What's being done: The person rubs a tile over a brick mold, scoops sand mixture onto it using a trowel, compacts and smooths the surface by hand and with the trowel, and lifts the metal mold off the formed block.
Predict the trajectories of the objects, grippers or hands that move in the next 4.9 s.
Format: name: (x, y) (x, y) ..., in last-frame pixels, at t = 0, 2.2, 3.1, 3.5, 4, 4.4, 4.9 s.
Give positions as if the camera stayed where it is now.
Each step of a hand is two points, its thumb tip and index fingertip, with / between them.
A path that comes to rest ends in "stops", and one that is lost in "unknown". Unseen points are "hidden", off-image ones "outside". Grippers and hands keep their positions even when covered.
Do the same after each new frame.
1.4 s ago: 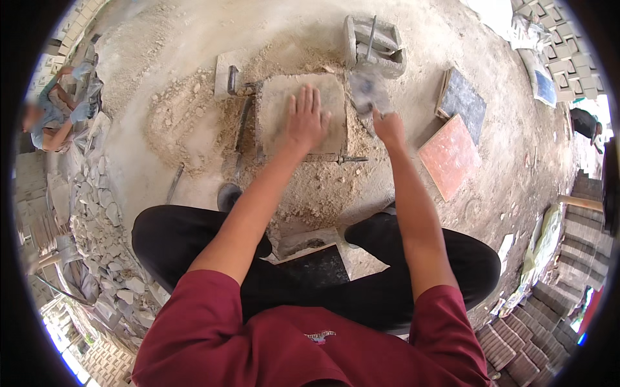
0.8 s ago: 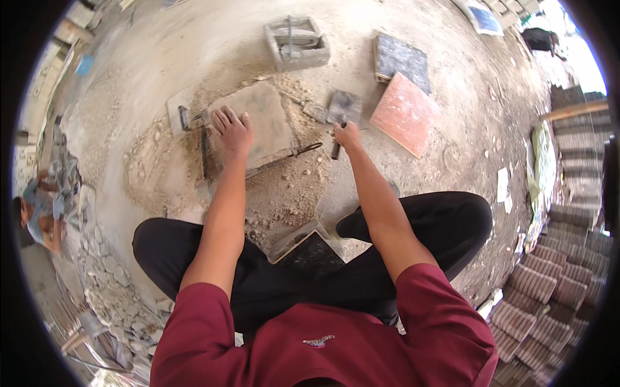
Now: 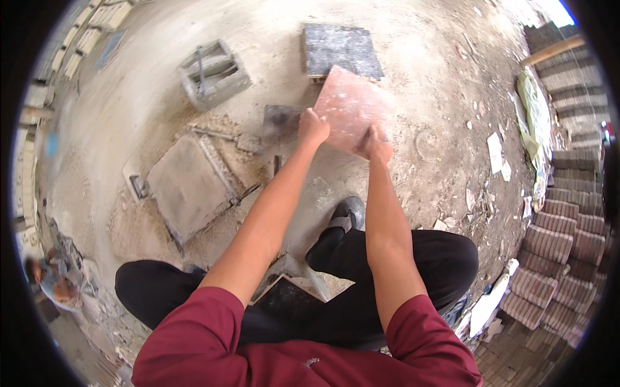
reddish square tile: (353, 111) (237, 253) (196, 200) (176, 162) (216, 245) (234, 248) (201, 206)
left hand: (324, 115)/(312, 110) (205, 251)/(216, 259) (163, 197)/(172, 207) (143, 166)/(147, 175) (191, 246)/(194, 247) (205, 247)/(206, 248) (172, 206)/(178, 214)
right hand: (370, 126)/(385, 141) (255, 230)/(284, 226) (213, 172)/(240, 179) (193, 127)/(221, 133) (237, 215)/(261, 216) (260, 225)/(282, 226) (224, 174)/(246, 181)

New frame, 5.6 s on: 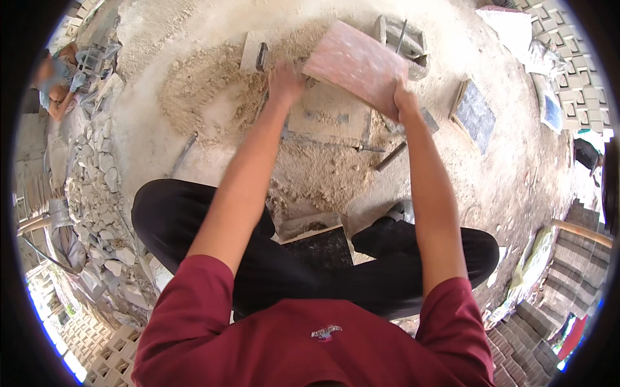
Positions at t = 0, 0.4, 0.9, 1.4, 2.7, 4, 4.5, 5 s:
reddish square tile: (356, 68) (418, 125) (445, 161) (443, 156) (323, 176) (328, 122) (336, 62) (324, 172)
left hand: (305, 68)/(290, 60) (344, 114)/(325, 92) (391, 103)/(379, 77) (375, 111)/(373, 88) (287, 153)/(274, 156) (294, 91)/(280, 101) (298, 40)/(290, 55) (284, 148)/(277, 152)
right hand: (400, 78)/(397, 97) (439, 153)/(423, 164) (441, 187)/(428, 186) (415, 181)/(422, 183) (363, 174)/(365, 189) (366, 119)/(369, 141) (377, 59)/(380, 79) (362, 171)/(364, 185)

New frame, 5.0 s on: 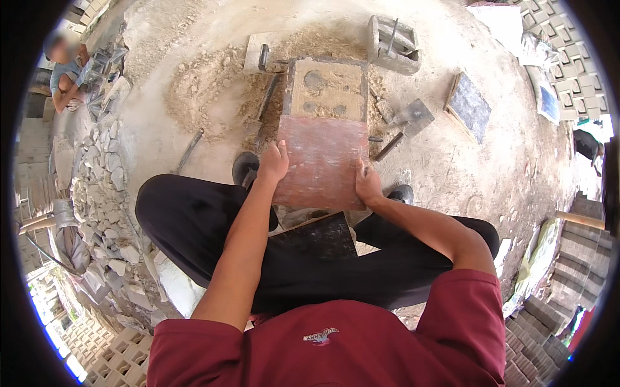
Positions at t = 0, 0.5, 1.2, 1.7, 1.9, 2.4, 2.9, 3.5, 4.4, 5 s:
reddish square tile: (322, 163) (314, 85) (327, 159) (318, 86) (323, 65) (319, 156) (320, 164) (323, 70) (427, 122) (420, 145)
left hand: (282, 141)/(276, 147) (282, 59)/(275, 66) (289, 138)/(283, 144) (287, 65)/(279, 73) (287, 44)/(279, 57) (281, 131)/(272, 142) (282, 142)/(272, 149) (293, 52)/(285, 59) (349, 118)/(337, 96) (385, 135)/(385, 120)
right hand: (357, 159)/(360, 175) (349, 77)/(355, 95) (363, 159)/(368, 171) (354, 81)/(361, 99) (360, 57)/(367, 76) (359, 153)/(366, 166) (357, 156)/(365, 168) (360, 61)/(365, 83) (437, 140)/(429, 157) (415, 158)/(400, 160)

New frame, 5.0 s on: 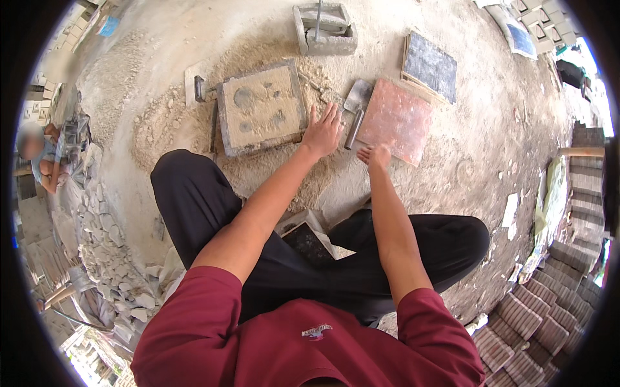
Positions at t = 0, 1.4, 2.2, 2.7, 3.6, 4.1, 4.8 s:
square-bladed metal trowel: (359, 98) (263, 127) (261, 181) (256, 183) (256, 70) (333, 71) (281, 35)
long-handled metal scraper: (213, 131) (213, 131) (211, 131) (192, 150) (184, 151) stops
left hand: (341, 127)/(338, 110) (206, 125)/(224, 129) (224, 158)/(209, 155) (208, 173)/(193, 176) (219, 95)/(220, 96) (226, 90)/(228, 97) (212, 85)/(204, 93)
right hand: (387, 139)/(372, 145) (299, 122)/(326, 126) (271, 192)/(286, 189) (264, 197)/(278, 197) (282, 82)/(301, 86) (341, 89)/(351, 89) (294, 48)/(302, 49)

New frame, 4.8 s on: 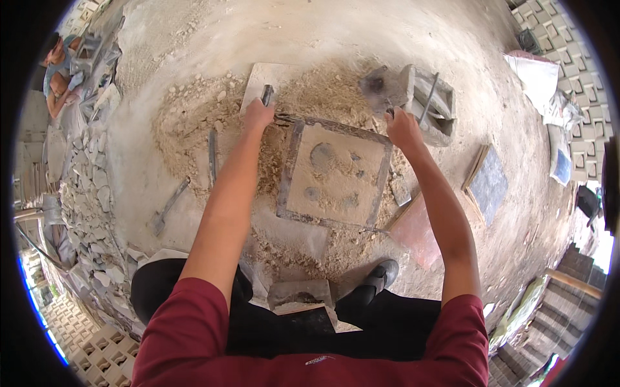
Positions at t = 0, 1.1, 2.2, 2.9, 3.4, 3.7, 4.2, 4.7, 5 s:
square-bladed metal trowel: (380, 89) (368, 86) (199, 74) (200, 106) (219, 95) (219, 93) (273, 94) (366, 147) (374, 140)
rectangular plastering float with black handle: (265, 93) (179, 118) (134, 146) (141, 145) (141, 149) (141, 148) (170, 139) (172, 159) (172, 159)
left hand: (274, 99)/(260, 101) (196, 117)/(193, 123) (145, 145)/(145, 154) (154, 144)/(156, 152) (155, 148)/(157, 155) (156, 146)/(157, 154) (185, 140)/(180, 144) (296, 134)/(288, 116) (318, 141)/(301, 119)
right hand: (387, 114)/(393, 116) (391, 87)/(396, 85) (214, 86)/(224, 85) (220, 106)/(230, 105) (227, 110)/(238, 109) (227, 109)/(236, 111) (308, 117)/(313, 129) (382, 184)/(385, 181) (394, 182)/(397, 168)

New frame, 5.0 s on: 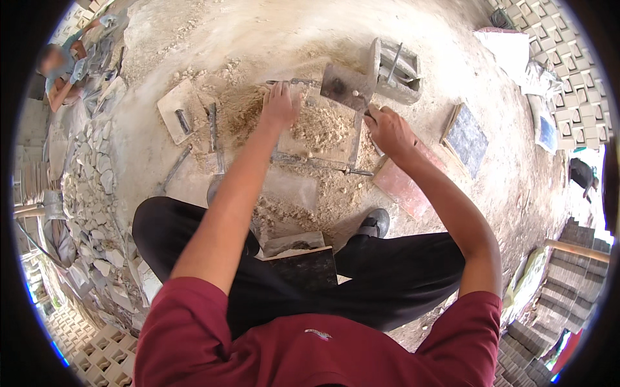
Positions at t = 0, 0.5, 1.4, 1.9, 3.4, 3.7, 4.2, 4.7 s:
square-bladed metal trowel: (346, 87) (380, 65) (403, 86) (402, 85) (343, 120) (313, 142) (302, 110) (296, 87)
left hand: (302, 99)/(288, 85) (328, 85)/(305, 68) (352, 136)/(342, 109) (330, 153)/(332, 131) (267, 104)/(272, 111) (262, 115)/(268, 127) (251, 124)/(268, 125) (264, 122)/(276, 130)
right hand: (367, 118)/(369, 110) (396, 96)/(398, 94) (425, 116)/(431, 129) (422, 114)/(426, 123) (357, 134)/(367, 140) (322, 166)/(336, 164) (313, 149)/(318, 136) (302, 108)/(316, 105)

